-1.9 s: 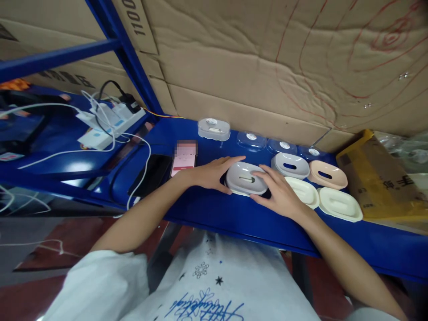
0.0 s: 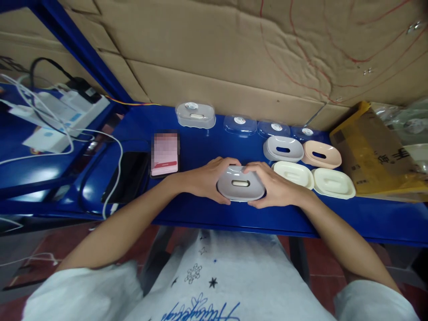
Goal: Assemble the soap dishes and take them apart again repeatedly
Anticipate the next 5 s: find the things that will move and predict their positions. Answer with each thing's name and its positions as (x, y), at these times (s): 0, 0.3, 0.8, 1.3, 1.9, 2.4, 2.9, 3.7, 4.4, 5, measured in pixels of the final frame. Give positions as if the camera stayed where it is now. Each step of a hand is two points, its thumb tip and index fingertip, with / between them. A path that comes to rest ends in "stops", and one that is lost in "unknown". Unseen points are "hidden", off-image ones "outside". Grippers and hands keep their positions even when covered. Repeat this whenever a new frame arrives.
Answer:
clear soap dish lid with sticker: (240, 125) (240, 125) (240, 125) (234, 128) (238, 174) (239, 176) (237, 174) (239, 173) (231, 122) (230, 117)
gray slotted soap dish insert: (240, 184) (239, 183) (235, 171) (234, 169) (238, 176) (238, 178) (236, 177) (239, 176) (231, 126) (230, 121)
cream soap dish base: (240, 184) (239, 183) (235, 171) (233, 170) (239, 177) (238, 179) (236, 179) (239, 177) (232, 128) (230, 122)
left hand: (230, 204)/(242, 168) (230, 204)/(241, 170) (228, 191)/(236, 157) (228, 190)/(232, 148) (226, 195)/(233, 144) (227, 194)/(238, 151) (228, 195)/(238, 154) (230, 192)/(236, 149) (229, 176)/(236, 143) (229, 175)/(236, 157)
right hand: (251, 202)/(242, 174) (248, 203)/(239, 173) (243, 138)/(238, 118) (238, 144)/(236, 122) (248, 192)/(243, 170) (245, 193)/(238, 173) (240, 194)/(234, 170) (243, 193)/(237, 167) (238, 135)/(234, 116) (264, 139)/(260, 118)

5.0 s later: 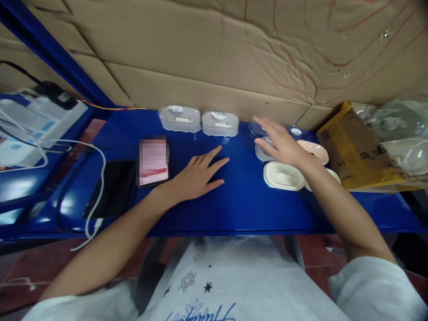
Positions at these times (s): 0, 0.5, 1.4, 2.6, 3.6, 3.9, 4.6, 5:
clear soap dish lid with sticker: (258, 131) (258, 131) (258, 131) (258, 131) (258, 131) (260, 133) (259, 167) (247, 181)
gray slotted soap dish insert: (263, 151) (263, 151) (257, 158) (242, 186) (243, 187) (243, 186) stops
cream soap dish base: (284, 177) (262, 180) (238, 192) (242, 188) (242, 187) stops
left hand: (223, 180)/(229, 160) (232, 201)/(240, 162) (222, 202)/(238, 169) (229, 206)/(239, 163) (229, 204)/(240, 170) (229, 204)/(240, 170) (232, 205)/(237, 160) (233, 204)/(236, 156)
right hand: (255, 142)/(250, 121) (254, 204)/(241, 188) (267, 177)/(263, 155) (253, 205)/(242, 182) (265, 151)/(263, 130) (262, 147)/(262, 131) (257, 186)/(256, 168) (249, 197)/(244, 183)

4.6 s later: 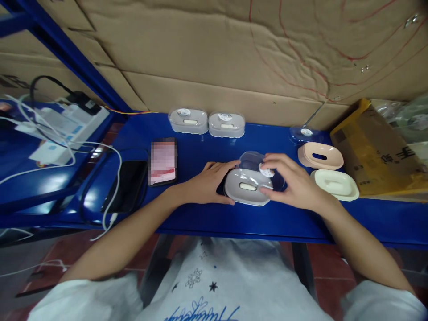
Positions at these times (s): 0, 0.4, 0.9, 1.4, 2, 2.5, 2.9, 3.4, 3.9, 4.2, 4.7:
clear soap dish lid with sticker: (261, 170) (249, 184) (247, 184) (265, 147) (264, 127) stops
gray slotted soap dish insert: (248, 186) (247, 186) (246, 186) (265, 151) (263, 131) stops
cream soap dish base: (248, 187) (247, 187) (246, 187) (265, 153) (263, 132) stops
pink slotted soap dish insert: (320, 156) (320, 156) (320, 156) (320, 156) (320, 156) (320, 156) (320, 156) (316, 155) (318, 156) (318, 158) (272, 163)
cream soap dish base: (336, 185) (336, 185) (336, 185) (336, 185) (336, 185) (337, 186) (270, 188) (252, 188) (253, 185) (251, 185) (249, 186)
left hand: (236, 208)/(242, 162) (237, 206)/(241, 158) (237, 204)/(243, 163) (235, 194)/(243, 160) (235, 192)/(244, 168) (235, 192)/(244, 166) (238, 200)/(247, 165) (236, 203)/(247, 171) (235, 201)/(244, 171) (237, 200)/(245, 172) (237, 205)/(241, 157)
right hand: (262, 189)/(260, 171) (253, 200)/(248, 186) (250, 201)/(245, 185) (266, 162)/(264, 147) (286, 147)/(288, 124) (337, 185)/(334, 172) (268, 204)/(261, 183) (304, 160)/(302, 143) (313, 167)/(318, 148) (316, 173)/(321, 151) (272, 184)/(272, 151)

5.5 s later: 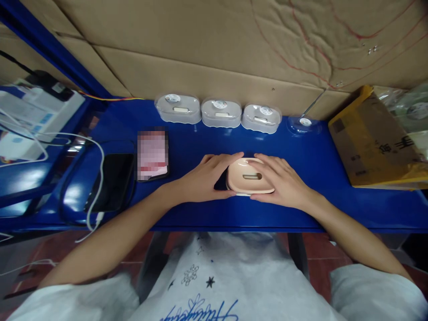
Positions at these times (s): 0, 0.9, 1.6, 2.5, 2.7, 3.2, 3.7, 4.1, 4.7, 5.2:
clear soap dish lid with sticker: (304, 124) (304, 124) (304, 124) (304, 124) (303, 125) (291, 142) (279, 152) (254, 178) stops
left hand: (237, 193)/(245, 155) (234, 193)/(247, 161) (236, 193)/(247, 162) (236, 193)/(245, 166) (234, 192)/(244, 165) (234, 192)/(243, 165) (236, 196)/(241, 154) (239, 195)/(244, 150) (239, 192)/(246, 158) (240, 193)/(247, 159)
right hand: (252, 196)/(248, 164) (252, 199)/(246, 167) (255, 197)/(247, 163) (275, 167)/(270, 139) (291, 143)/(301, 123) (284, 156)/(289, 138) (279, 171)/(283, 152) (265, 198)/(258, 185) (263, 197)/(254, 182) (263, 196)/(254, 181)

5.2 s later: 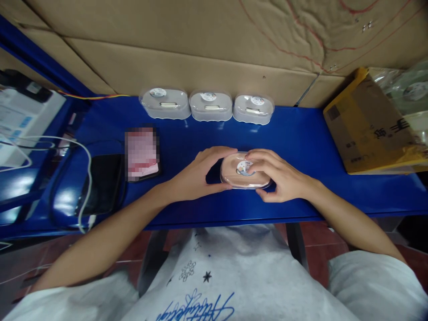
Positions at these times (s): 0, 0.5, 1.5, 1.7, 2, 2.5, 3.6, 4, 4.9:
clear soap dish lid with sticker: (165, 100) (165, 100) (165, 100) (165, 100) (165, 100) (165, 100) (203, 141) (218, 156) (309, 148)
gray slotted soap dish insert: (166, 105) (166, 105) (166, 105) (166, 105) (166, 105) (166, 105) (204, 145) (218, 160) (239, 194)
cream soap dish base: hidden hidden hidden hidden hidden hidden hidden (218, 164) (239, 193)
clear soap dish lid with sticker: (245, 169) (246, 169) (247, 170) (248, 170) (248, 170) (251, 167) (326, 108) stops
pink slotted soap dish insert: (245, 171) (246, 171) (248, 172) (248, 172) (249, 172) (251, 169) (324, 113) stops
cream soap dish base: (245, 174) (246, 173) (247, 175) (248, 175) (248, 174) (251, 172) (322, 114) stops
right hand: (258, 188)/(247, 174) (258, 188)/(246, 173) (258, 191)/(247, 154) (258, 192)/(247, 154) (258, 191)/(246, 155) (264, 186)/(251, 153) (274, 151)/(267, 141) (249, 187)/(242, 153) (310, 165)/(306, 139)

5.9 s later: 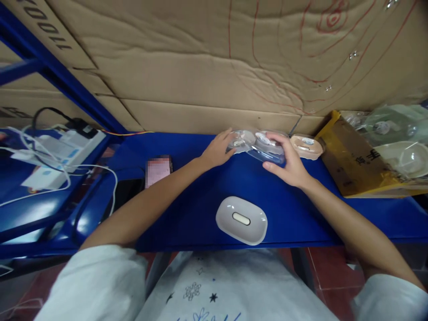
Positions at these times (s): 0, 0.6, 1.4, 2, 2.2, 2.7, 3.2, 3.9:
clear soap dish lid with sticker: (266, 148) (194, 138) (200, 141) stops
gray slotted soap dish insert: (241, 220) (242, 221) (228, 211) (222, 204) (222, 177) (193, 162) (196, 160) (196, 160)
cream soap dish base: (241, 219) (241, 219) (229, 210) (211, 215) (214, 213) (230, 220) (196, 188) (194, 187)
clear soap dish lid with sticker: (241, 139) (235, 139) (235, 139) (235, 139) (235, 139) (235, 139) (233, 139) (235, 216)
gray slotted soap dish insert: (241, 143) (236, 142) (236, 142) (236, 142) (236, 142) (236, 142) (233, 142) (235, 219)
cream soap dish base: (240, 144) (235, 144) (235, 144) (235, 144) (235, 144) (235, 144) (233, 144) (235, 220)
left hand: (235, 152)/(237, 138) (228, 240)/(236, 191) (228, 232)/(215, 191) (215, 228)/(201, 184) (210, 225)/(202, 188) (212, 241)/(226, 209) (188, 205)/(199, 184) (238, 250)/(217, 193)
right hand: (260, 165)/(263, 136) (196, 151)/(195, 133) (233, 239)/(222, 200) (225, 234)/(224, 199) (219, 201)/(221, 171) (192, 177)/(192, 152) (236, 154)/(233, 133) (248, 253)/(232, 194)

